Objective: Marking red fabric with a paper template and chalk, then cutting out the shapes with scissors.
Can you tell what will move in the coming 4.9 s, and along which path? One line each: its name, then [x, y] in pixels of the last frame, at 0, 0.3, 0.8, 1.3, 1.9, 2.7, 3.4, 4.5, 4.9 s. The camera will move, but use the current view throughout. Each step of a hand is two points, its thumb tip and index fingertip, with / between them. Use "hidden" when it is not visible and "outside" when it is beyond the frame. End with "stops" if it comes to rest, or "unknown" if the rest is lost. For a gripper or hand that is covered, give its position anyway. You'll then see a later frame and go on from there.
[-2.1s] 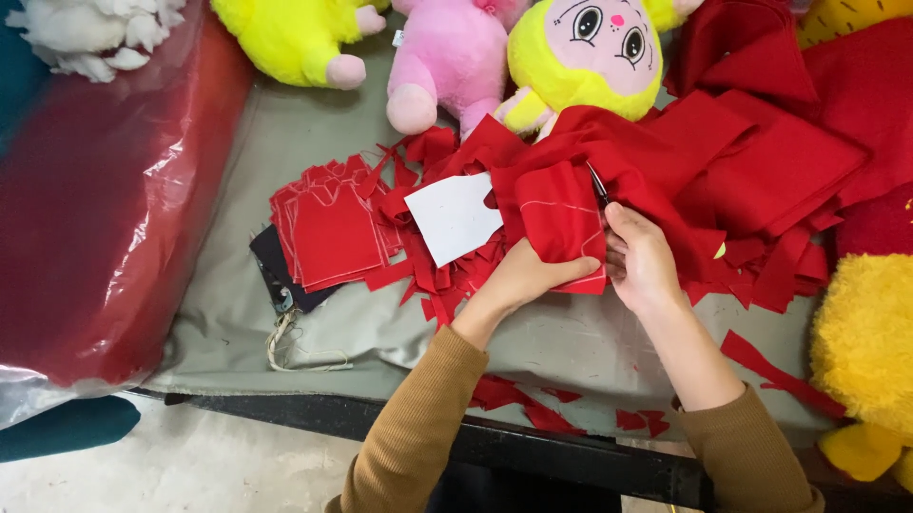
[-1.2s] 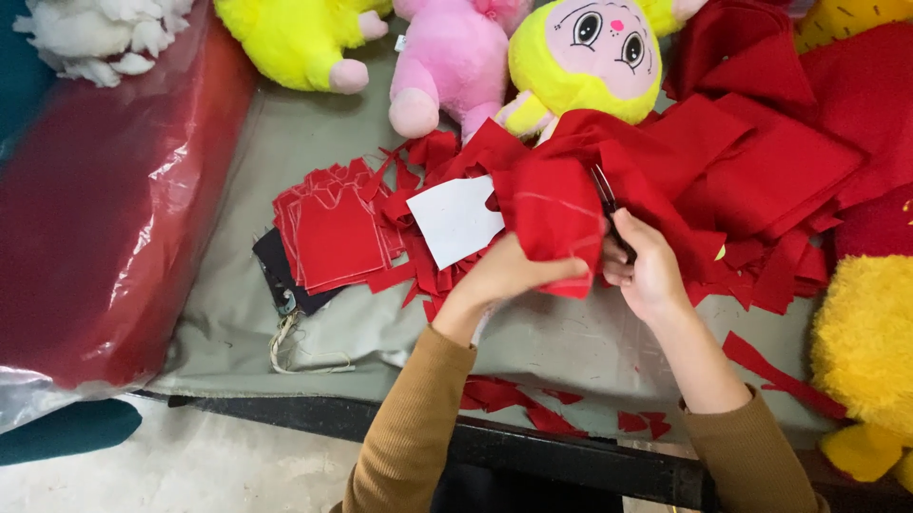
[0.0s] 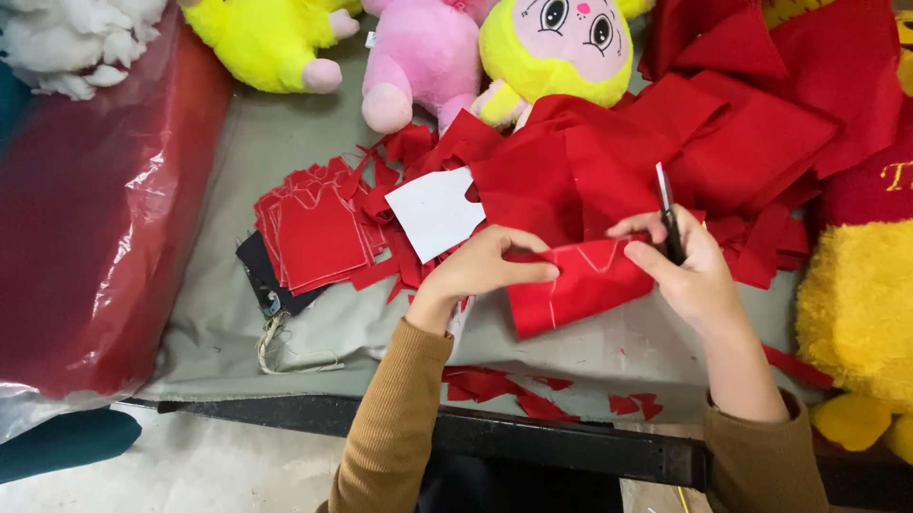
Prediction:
chalk-marked red fabric piece: [581, 282] [569, 270] [567, 259] [573, 261] [538, 212] [594, 262] [503, 194] [507, 201] [518, 202]
black-handled snip scissors: [669, 217] [680, 213] [682, 212] [668, 217] [646, 216] [726, 201] [577, 251] [569, 263] [575, 260]
left hand: [556, 277]/[560, 260] [547, 249]/[550, 236] [539, 237]/[543, 232] [585, 273]/[581, 220] [515, 182]/[514, 185] [574, 288]/[590, 255] [515, 227]/[515, 228] [547, 229]/[534, 227] [559, 235]/[548, 234]
right hand: [626, 246]/[655, 243] [630, 246]/[662, 237] [634, 248]/[668, 242] [612, 240]/[650, 240] [597, 252]/[625, 238] [660, 225]/[694, 228] [569, 259]/[562, 267] [569, 270]/[561, 265] [576, 265]/[562, 266]

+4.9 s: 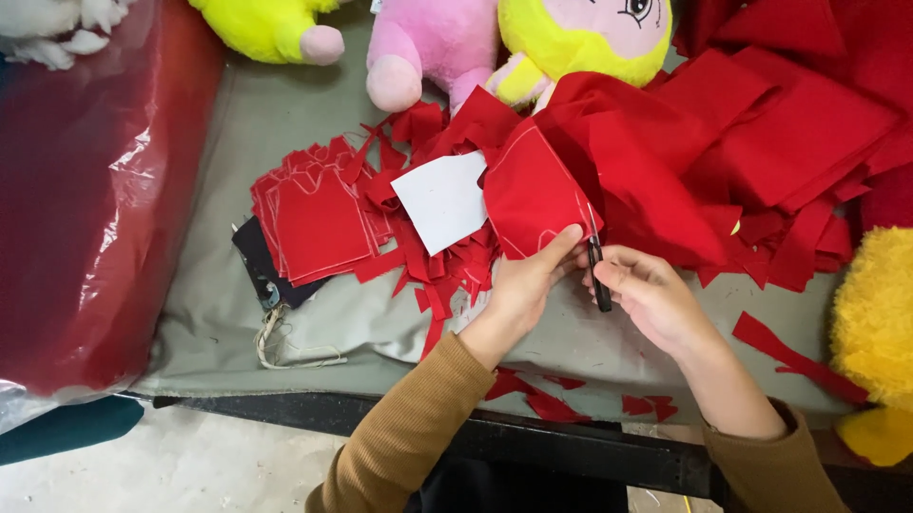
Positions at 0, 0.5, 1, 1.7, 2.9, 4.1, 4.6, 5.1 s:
chalk-marked red fabric piece: [536, 192] [533, 192] [534, 189] [536, 191] [543, 201] [550, 203] [554, 203] [555, 215]
left hand: [581, 231]/[567, 228] [583, 224]/[573, 218] [582, 224]/[575, 221] [586, 226]/[574, 220] [588, 228]/[566, 217] [611, 233]/[576, 229] [603, 228]/[568, 218] [542, 215]/[542, 206]
right hand: [598, 264]/[582, 263] [603, 265]/[587, 265] [606, 265]/[590, 263] [602, 266]/[586, 264] [608, 262]/[592, 261] [607, 259]/[592, 262] [610, 261]/[598, 261] [602, 266]/[600, 275]

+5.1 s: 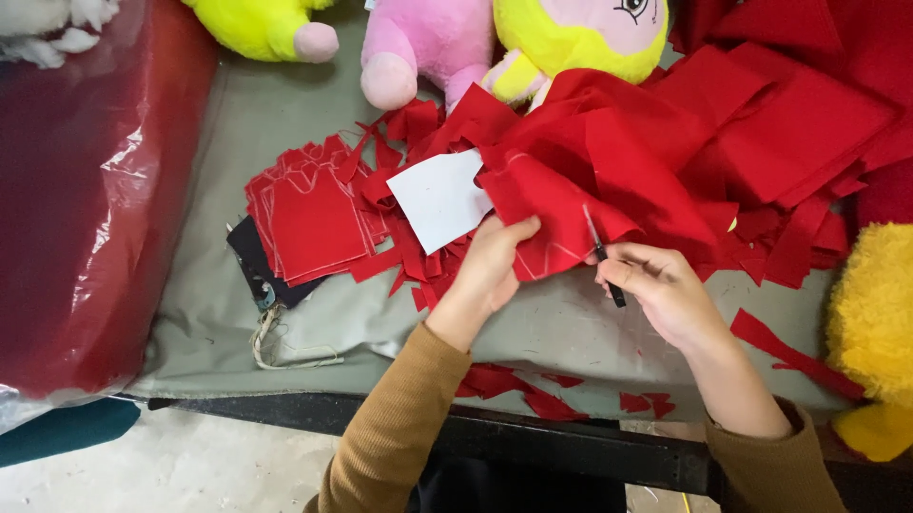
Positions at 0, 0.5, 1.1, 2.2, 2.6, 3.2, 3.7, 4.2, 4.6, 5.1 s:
left hand: [539, 214]/[539, 204] [574, 224]/[551, 208] [581, 232]/[558, 219] [582, 233]/[558, 219] [584, 239]/[559, 222] [585, 228]/[564, 217] [585, 227]/[563, 220] [588, 228]/[564, 218] [593, 230]/[569, 222] [602, 233]/[579, 229]
right hand: [599, 265]/[597, 274] [599, 268]/[593, 271] [601, 264]/[595, 282] [604, 270]/[595, 288] [601, 268]/[597, 292] [603, 264]/[597, 284] [605, 262]/[598, 282] [604, 263]/[597, 282] [605, 260]/[598, 274] [605, 254]/[593, 250]

